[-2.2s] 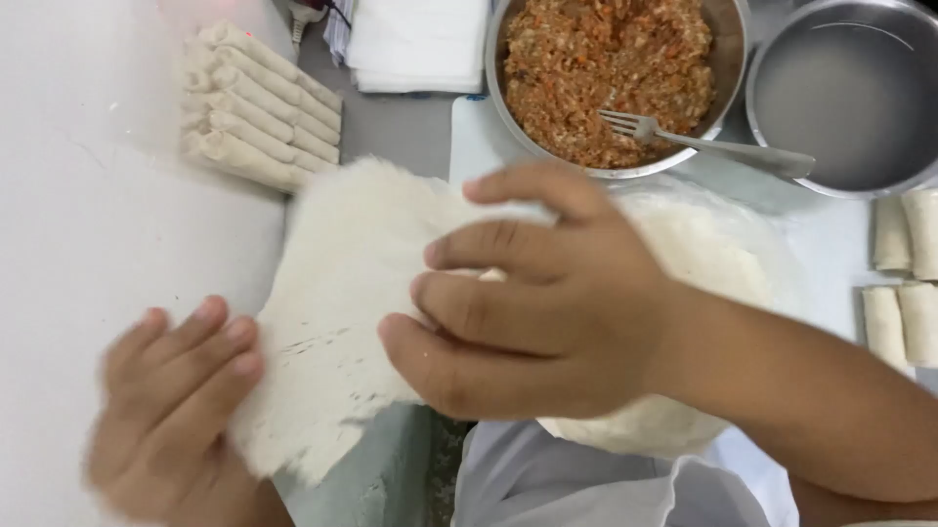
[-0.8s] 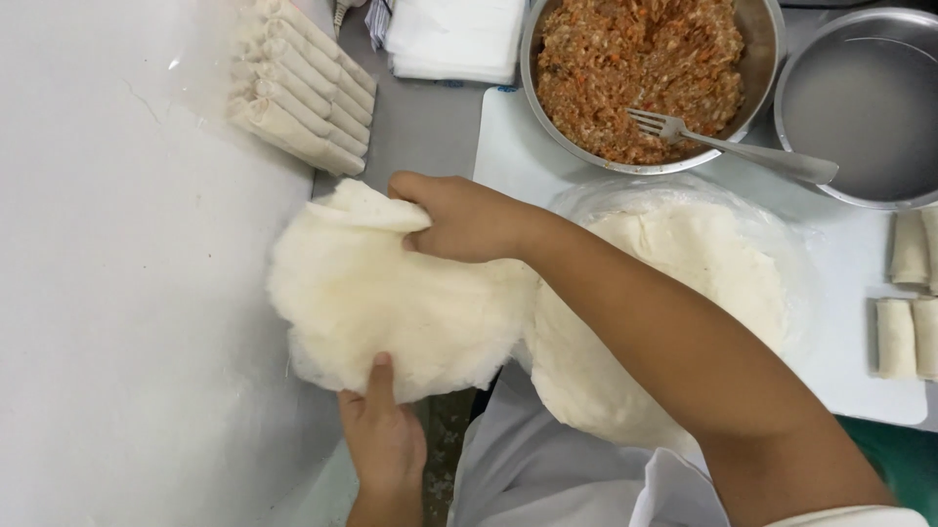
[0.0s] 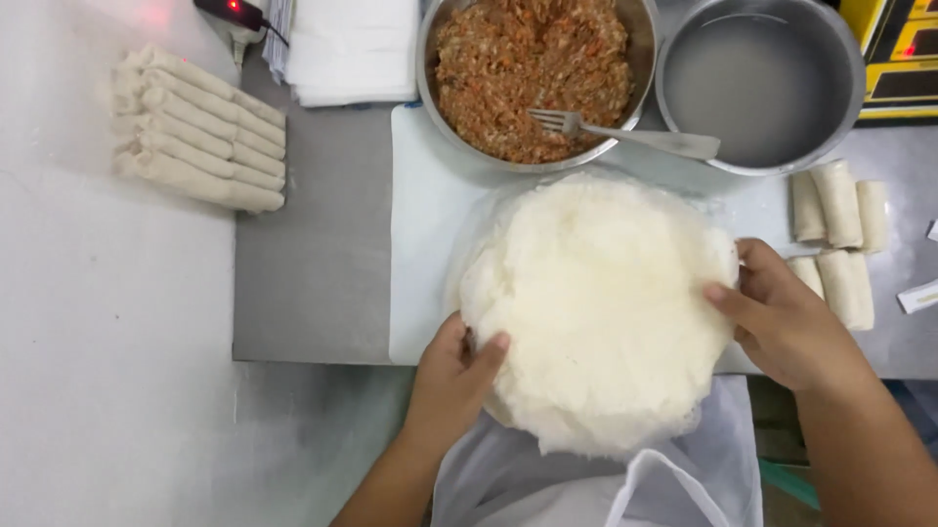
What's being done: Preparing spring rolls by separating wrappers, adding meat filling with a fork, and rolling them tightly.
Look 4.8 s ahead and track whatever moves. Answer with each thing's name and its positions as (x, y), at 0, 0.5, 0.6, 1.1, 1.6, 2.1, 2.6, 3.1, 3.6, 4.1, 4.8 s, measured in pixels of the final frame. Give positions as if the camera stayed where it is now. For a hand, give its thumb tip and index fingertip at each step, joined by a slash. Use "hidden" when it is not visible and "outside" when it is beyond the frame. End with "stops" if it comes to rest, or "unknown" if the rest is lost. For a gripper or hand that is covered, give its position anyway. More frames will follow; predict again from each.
stack of round wrappers: (594, 310) (591, 313) (585, 313) (461, 327) (311, 301) (306, 304) (300, 297) stops
clear plastic bag: (589, 300) (587, 303) (580, 304) (452, 319) (324, 295) (321, 299) (322, 313) (299, 316) (309, 296) (284, 304) (308, 298)
left hand: (504, 335)/(504, 321) (464, 382)/(503, 349) (490, 376)/(507, 347) (398, 405)/(378, 363) (222, 389)/(269, 365) (257, 403)/(302, 365) (273, 430)/(267, 453) (171, 419)/(148, 435) (234, 404)/(192, 411) (141, 448)/(110, 454) (379, 419)/(368, 411)
right hand: (713, 283)/(713, 263) (712, 239)/(693, 203) (694, 242)/(680, 194) (546, 286)/(568, 218) (430, 229)/(433, 217) (406, 368)/(405, 346) (438, 321)/(447, 328) (410, 244)/(413, 252) (358, 186)/(369, 180) (387, 159)/(362, 151) (254, 244)/(294, 252)

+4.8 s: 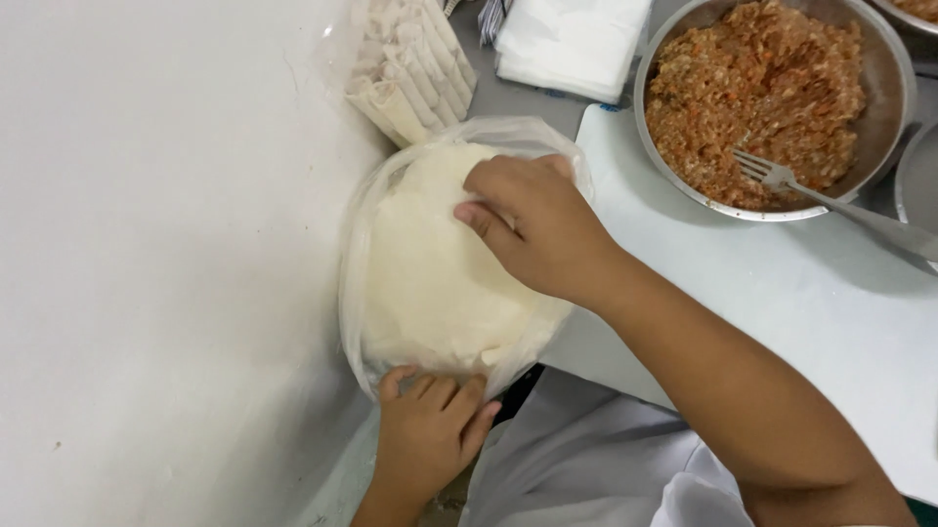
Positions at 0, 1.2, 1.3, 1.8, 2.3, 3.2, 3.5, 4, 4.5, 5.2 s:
clear plastic bag: (447, 261) (429, 270) stops
single spring roll wrapper: hidden (834, 427) (820, 419) (881, 461) (766, 361) (750, 380) (731, 373) (697, 352) (721, 322) (721, 325)
single spring roll wrapper: hidden (590, 406) (501, 348) (495, 304) hidden hidden hidden hidden hidden hidden
left hand: (495, 400)/(480, 388) (586, 365)/(573, 343) (455, 298)/(439, 300) (774, 456)/(768, 400) (697, 331)/(671, 345) (656, 403)/(689, 410) (611, 368)/(668, 371) (576, 365)/(632, 356) (647, 431)/(705, 404) (709, 385)/(689, 306)
right hand: (464, 202)/(493, 221) outside outside outside (870, 420)/(890, 415) (815, 475)/(792, 458) (759, 496)/(744, 467) (759, 334)/(754, 335) (923, 276)/outside (694, 342)/(686, 281)

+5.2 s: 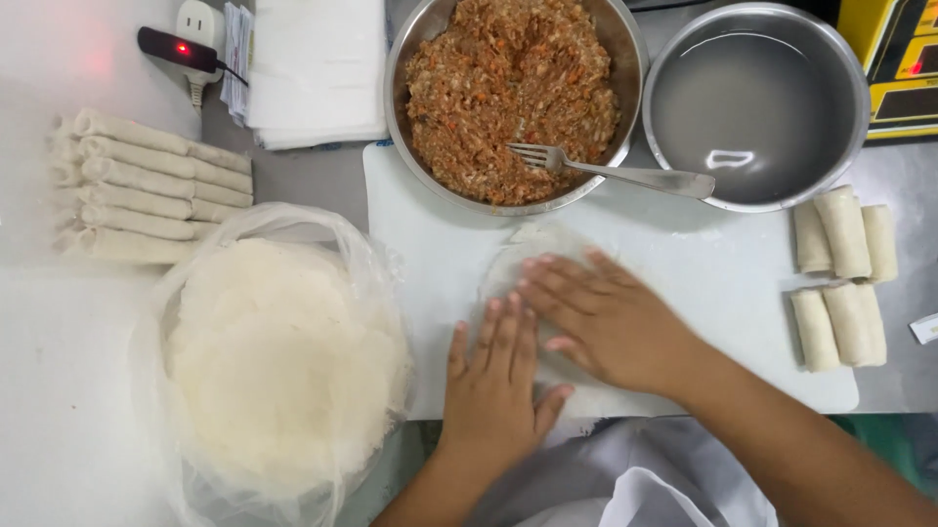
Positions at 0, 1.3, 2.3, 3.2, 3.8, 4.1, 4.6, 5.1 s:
single spring roll wrapper: (564, 319) (575, 341) (565, 319) stops
left hand: (570, 385)/(529, 312) (554, 377)/(511, 301) (537, 380)/(492, 313) (545, 364)/(548, 373) (545, 365)/(552, 369) (539, 379)/(544, 379) (548, 369)/(550, 373) (539, 347)/(533, 343)
right hand: (547, 345)/(522, 286) (545, 274)/(528, 222) (598, 363)/(553, 347) (575, 379)/(559, 347) (584, 378)/(567, 337) (592, 364)/(571, 330) (571, 363)/(570, 358) (585, 340)/(592, 309)

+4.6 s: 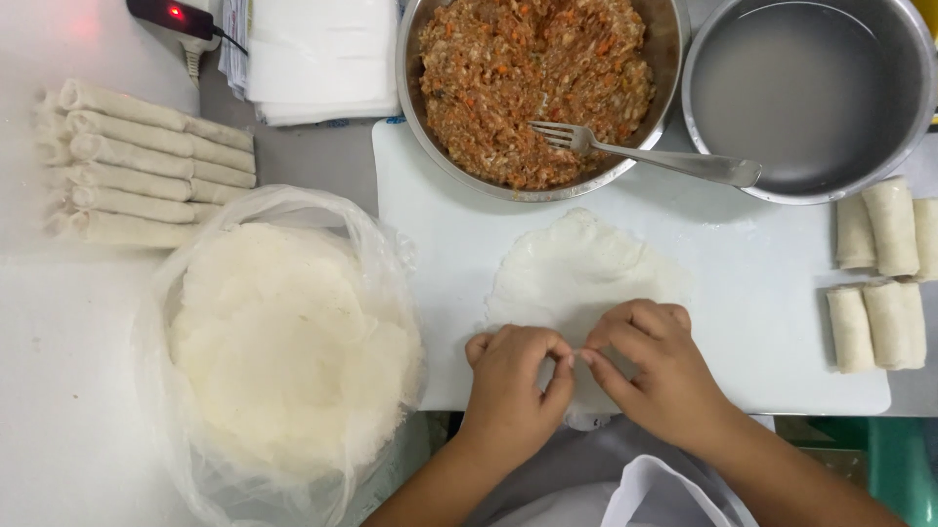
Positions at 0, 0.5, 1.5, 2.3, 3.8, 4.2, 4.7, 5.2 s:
metal fork: (642, 154) (642, 154) (642, 154) (642, 154) (634, 167) (683, 345) (691, 369) (662, 380)
dollop of meat filling: hidden hidden hidden hidden (543, 179) (593, 364) (594, 388) (590, 388)
left hand: (564, 363)/(566, 368) (555, 339)/(549, 335) (527, 363)/(564, 341) (585, 408)/(579, 401) (568, 395)/(576, 404) (567, 429)/(578, 432) (566, 422)/(570, 437) (564, 415)/(567, 429)
right hand: (588, 357)/(586, 351) (601, 332)/(610, 300) (787, 216)/(800, 168) (592, 381)/(575, 332) (647, 157)/(671, 176) (685, 343)/(701, 347) (714, 366)/(743, 384) (664, 375)/(692, 387)

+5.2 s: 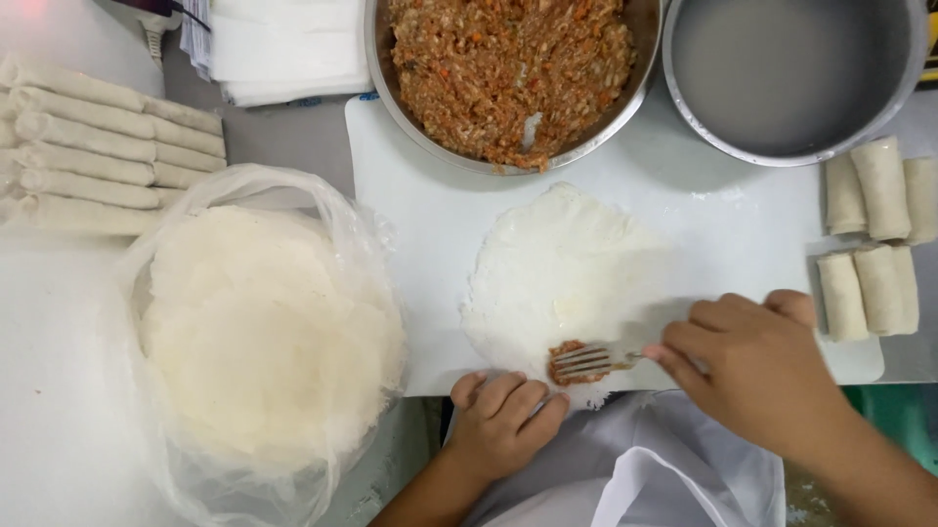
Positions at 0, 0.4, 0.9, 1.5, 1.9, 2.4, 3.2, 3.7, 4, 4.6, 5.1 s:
single spring roll wrapper: (567, 293) (567, 293) (563, 281) (569, 286) (572, 276) (570, 276) (572, 278) (591, 277) (583, 273) (572, 269) (571, 270)
metal fork: (652, 354) (697, 199) (620, 117) stops
dollop of meat filling: (579, 363) (579, 362) (579, 331) (578, 330) (578, 330) (577, 329) (577, 327) hidden hidden hidden hidden
left hand: (553, 392)/(556, 407) (544, 376)/(544, 393) (550, 325)/(545, 297) (564, 352)/(569, 341) (565, 331)/(548, 321) (523, 342)/(533, 325) (477, 346)/(494, 333) (579, 347)/(603, 344) (561, 349)/(592, 326) (574, 340)/(579, 342) (582, 347)/(581, 348)
right hand: (655, 349)/(683, 360) (722, 190)/(714, 196) (640, 268)/(612, 254) (601, 355)/(586, 341) (592, 332)/(607, 308) (657, 347)/(621, 306) (647, 341)/(638, 329) (653, 345)/(638, 339) (634, 344)/(617, 339) (618, 358)/(593, 340) (627, 266)/(593, 243)

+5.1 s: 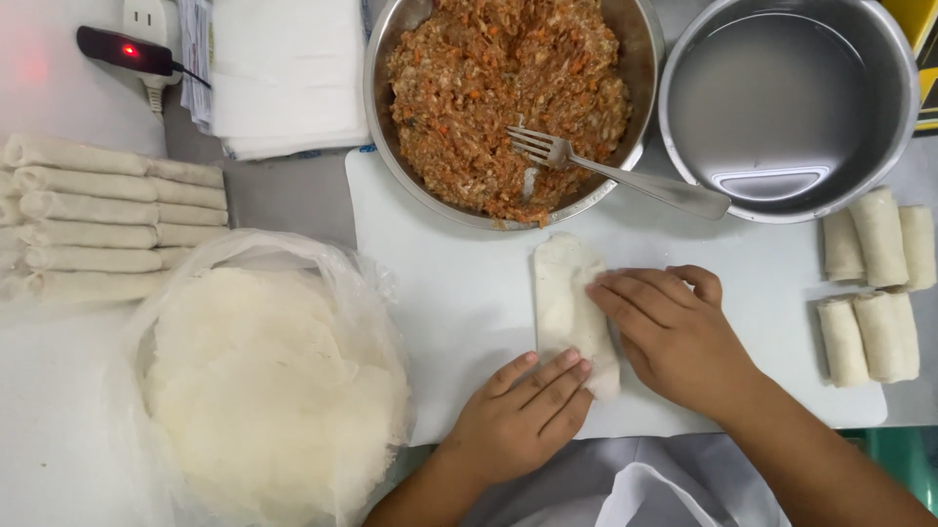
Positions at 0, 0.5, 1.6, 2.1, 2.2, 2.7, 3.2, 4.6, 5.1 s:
single spring roll wrapper: (572, 315) (576, 316) (576, 322) (574, 320) (575, 321) (570, 320) (569, 305) (564, 292) (562, 287)
left hand: (585, 399)/(584, 399) (576, 394)/(583, 387) (578, 389)/(583, 385) (575, 388)/(580, 384) (575, 384)/(581, 382) (571, 400)/(573, 379) (560, 357)/(565, 353) (552, 329)/(553, 306) (542, 310)/(550, 297)
right hand: (627, 312)/(593, 291) (776, 206)/(769, 154) (589, 292)/(557, 241) (568, 294)/(532, 244) (563, 319)/(528, 262) (589, 406)/(576, 363) (589, 350)/(577, 347) (574, 325)/(584, 310) (583, 309)/(583, 297)

